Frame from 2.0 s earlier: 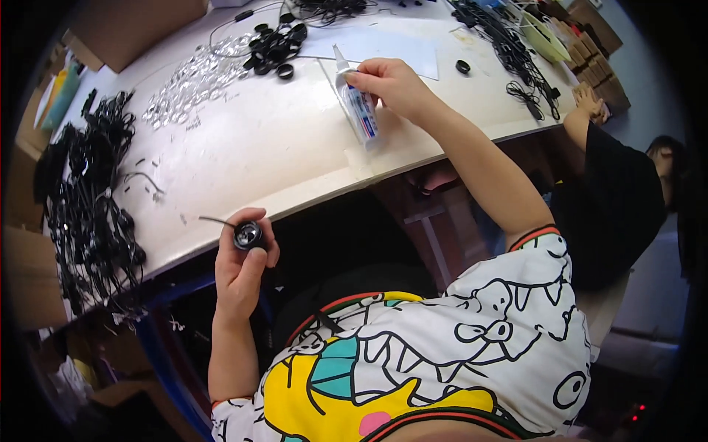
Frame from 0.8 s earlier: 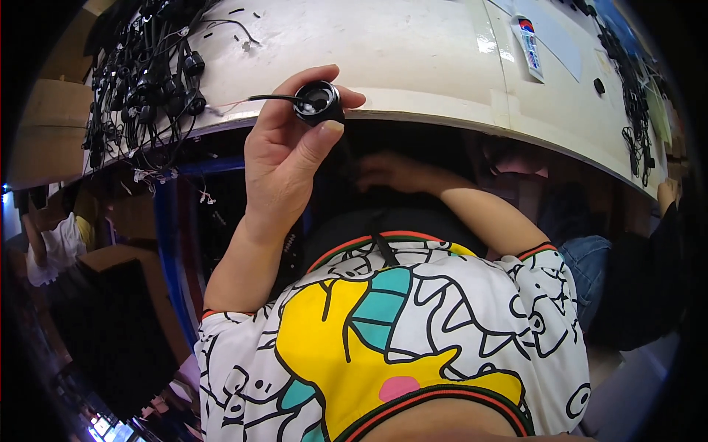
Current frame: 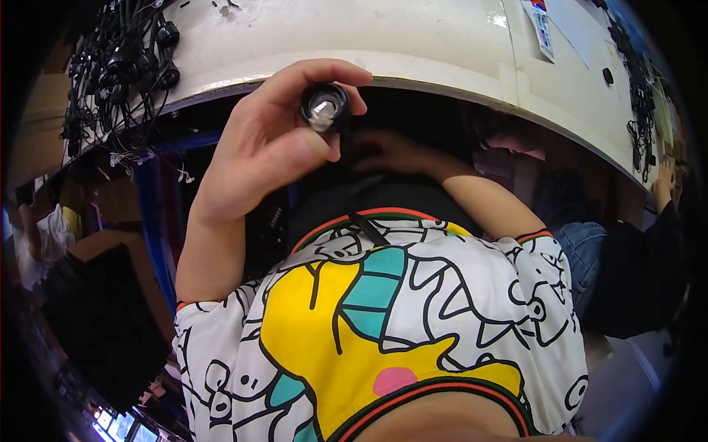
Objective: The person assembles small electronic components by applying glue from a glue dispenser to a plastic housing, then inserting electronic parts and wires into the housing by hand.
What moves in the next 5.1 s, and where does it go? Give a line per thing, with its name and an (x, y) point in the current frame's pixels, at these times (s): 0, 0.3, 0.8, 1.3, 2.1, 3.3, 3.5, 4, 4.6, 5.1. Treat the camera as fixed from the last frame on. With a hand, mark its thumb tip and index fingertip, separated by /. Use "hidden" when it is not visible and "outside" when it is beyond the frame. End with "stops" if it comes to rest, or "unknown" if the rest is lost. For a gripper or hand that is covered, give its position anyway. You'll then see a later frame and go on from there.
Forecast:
black gooseneck lamp with wired LED: (325, 107) (323, 100) (329, 109) (347, 94) (350, 122) (323, 131) (336, 140) (344, 154) (334, 130) (352, 162)
left hand: (329, 140)/(354, 69) (308, 91)/(348, 77) (328, 108)/(359, 83) (337, 83)/(361, 66) (342, 116)/(372, 100) (306, 121)/(350, 106) (319, 129)/(360, 119) (331, 145)/(373, 128) (346, 159)/(365, 110) (354, 185)/(373, 141)
right hand: (357, 172)/(346, 152) (352, 173)/(339, 146) (359, 157)/(353, 145) (376, 142)/(375, 140) (378, 151)/(377, 148) (382, 159)/(381, 153) (383, 160)/(383, 153) (384, 162)/(383, 157) (385, 157)/(379, 146) (388, 151)/(381, 145)

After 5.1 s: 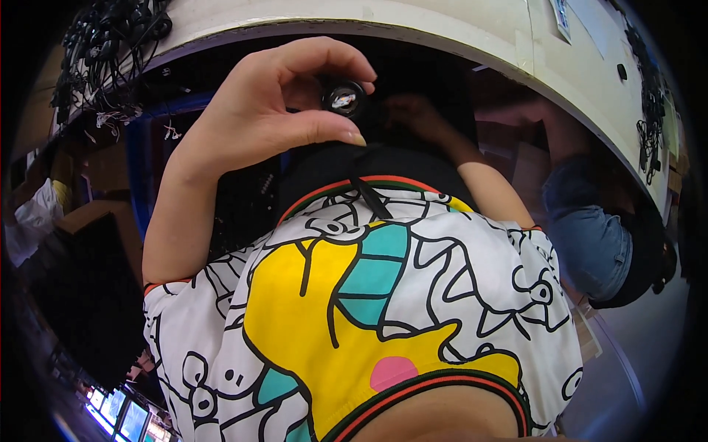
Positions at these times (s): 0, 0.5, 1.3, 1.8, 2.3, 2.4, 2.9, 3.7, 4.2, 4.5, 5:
black gooseneck lamp with wired LED: (344, 101) (347, 84) (344, 96) (334, 96) (344, 98) (346, 99) (345, 96) (337, 100) (339, 108) (328, 96) (316, 99)
left hand: (345, 126)/(370, 79) (336, 83)/(371, 66) (344, 95)/(369, 89) (337, 93)/(363, 87) (342, 96)/(369, 90) (339, 90)/(372, 88) (344, 104)/(371, 88) (336, 99)/(365, 90) (339, 108)/(365, 97) (329, 99)/(356, 90) (321, 113)/(345, 92)
right hand: (386, 114)/(379, 107) (382, 120)/(376, 116) (388, 123)/(377, 117) (389, 124)/(380, 116) (389, 124)/(379, 118) (387, 123)/(378, 118) (386, 126)/(377, 118) (389, 124)/(382, 118) (389, 128)/(380, 120) (386, 128)/(379, 118) (391, 124)/(385, 117)

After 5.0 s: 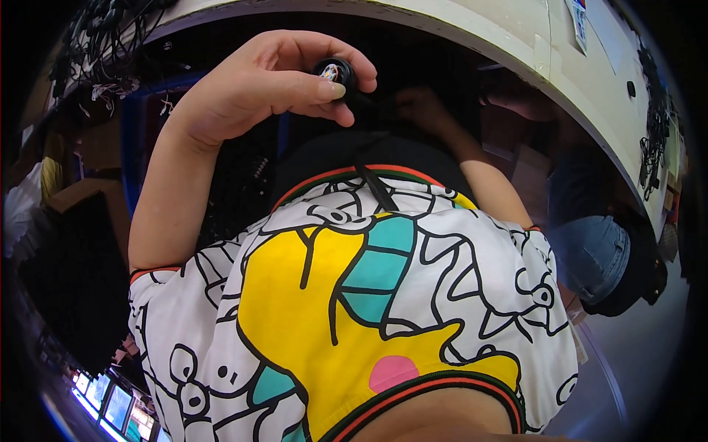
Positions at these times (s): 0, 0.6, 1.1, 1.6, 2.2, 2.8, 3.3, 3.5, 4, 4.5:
black gooseneck lamp with wired LED: (334, 77) (329, 80) (338, 89) (350, 85) (342, 62) (344, 82) (348, 98) (351, 102) (400, 68) (385, 83)
left hand: (340, 91)/(363, 74) (326, 81)/(360, 77) (336, 79)/(372, 83) (349, 72)/(381, 80) (333, 47)/(375, 48) (340, 69)/(378, 73) (346, 79)/(381, 85) (350, 85)/(384, 90) (395, 80)/(426, 67) (385, 120)/(410, 83)

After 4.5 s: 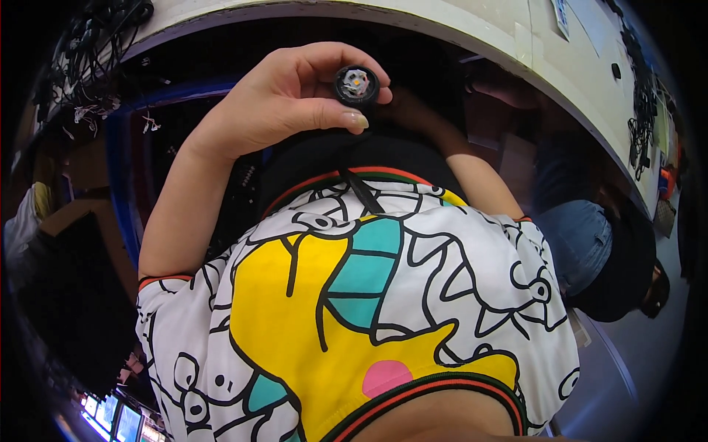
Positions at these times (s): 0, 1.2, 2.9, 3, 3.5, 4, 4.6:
black gooseneck lamp with wired LED: (356, 85) (321, 79) (324, 98) (327, 89) (325, 87) (304, 59) (299, 77)
left hand: (358, 123)/(383, 82) (332, 119)/(354, 68) (323, 103)/(354, 95) (326, 94)/(355, 88) (323, 87)/(351, 81) (309, 86)/(337, 49) (291, 75)/(330, 67)

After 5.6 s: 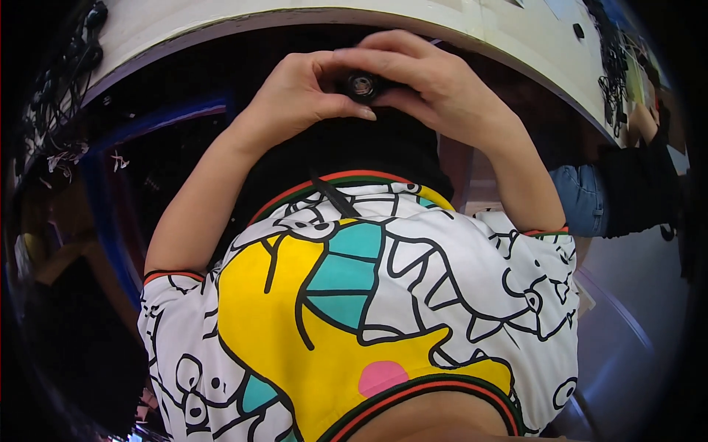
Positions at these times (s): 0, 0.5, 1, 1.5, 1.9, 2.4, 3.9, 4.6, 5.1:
black gooseneck lamp with wired LED: (362, 85) (386, 71) (384, 46) (333, 58) (328, 70) (160, 43) (297, 11) (298, 30) (280, 31)
clear round lens: hidden hidden hidden hidden hidden hidden outside (300, 26) (283, 28)
left hand: (368, 111)/(371, 77) (400, 103)/(403, 77) (384, 76)/(389, 54) (342, 86)/(355, 63) (338, 97)/(351, 70) (170, 71)/(205, 25) (311, 39)/(320, 17) (305, 63)/(328, 29) (291, 63)/(309, 28)
right hand: (383, 96)/(349, 61) (401, 84)/(381, 52) (408, 66)/(398, 26) (373, 81)/(357, 33) (388, 70)/(378, 61) outside outside outside outside

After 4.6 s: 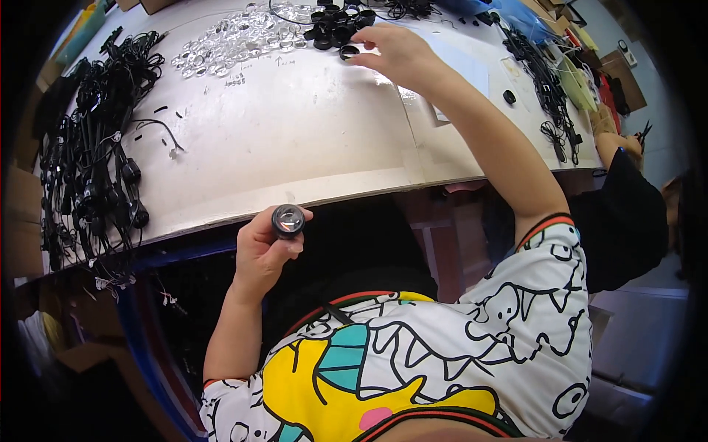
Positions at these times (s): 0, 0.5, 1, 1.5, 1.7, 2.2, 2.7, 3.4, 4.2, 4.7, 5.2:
black gooseneck lamp with wired LED: (288, 221) (277, 224) (291, 209) (314, 221) (320, 225) (324, 227) (312, 225) (293, 221) (225, 104) (643, 121) hidden
clear round lens: (289, 218) (278, 221) (292, 202) hidden hidden hidden hidden (295, 208) hidden hidden hidden
black ring cap: (348, 52) (318, 97) (319, 110) (327, 211) (332, 216) (342, 213) (323, 210) (294, 204) (200, 93) hidden hidden
left hand: (298, 244)/(306, 218) (289, 247)/(295, 220) (299, 224)/(309, 202) (326, 236)/(329, 219) (332, 242)/(334, 224) (326, 241)/(330, 218) (334, 244)/(326, 226) (306, 232)/(307, 220) (186, 120)/(239, 90) (315, 88)/(346, 63) (272, 180)/(271, 145)
right hand: (355, 55)/(358, 43) (323, 87)/(330, 91) (327, 111)/(323, 91) (340, 226)/(314, 201) (342, 235)/(328, 202) (357, 241)/(363, 206) (337, 241)/(368, 221) (332, 250)/(329, 244) (396, 273)/(392, 191) unknown

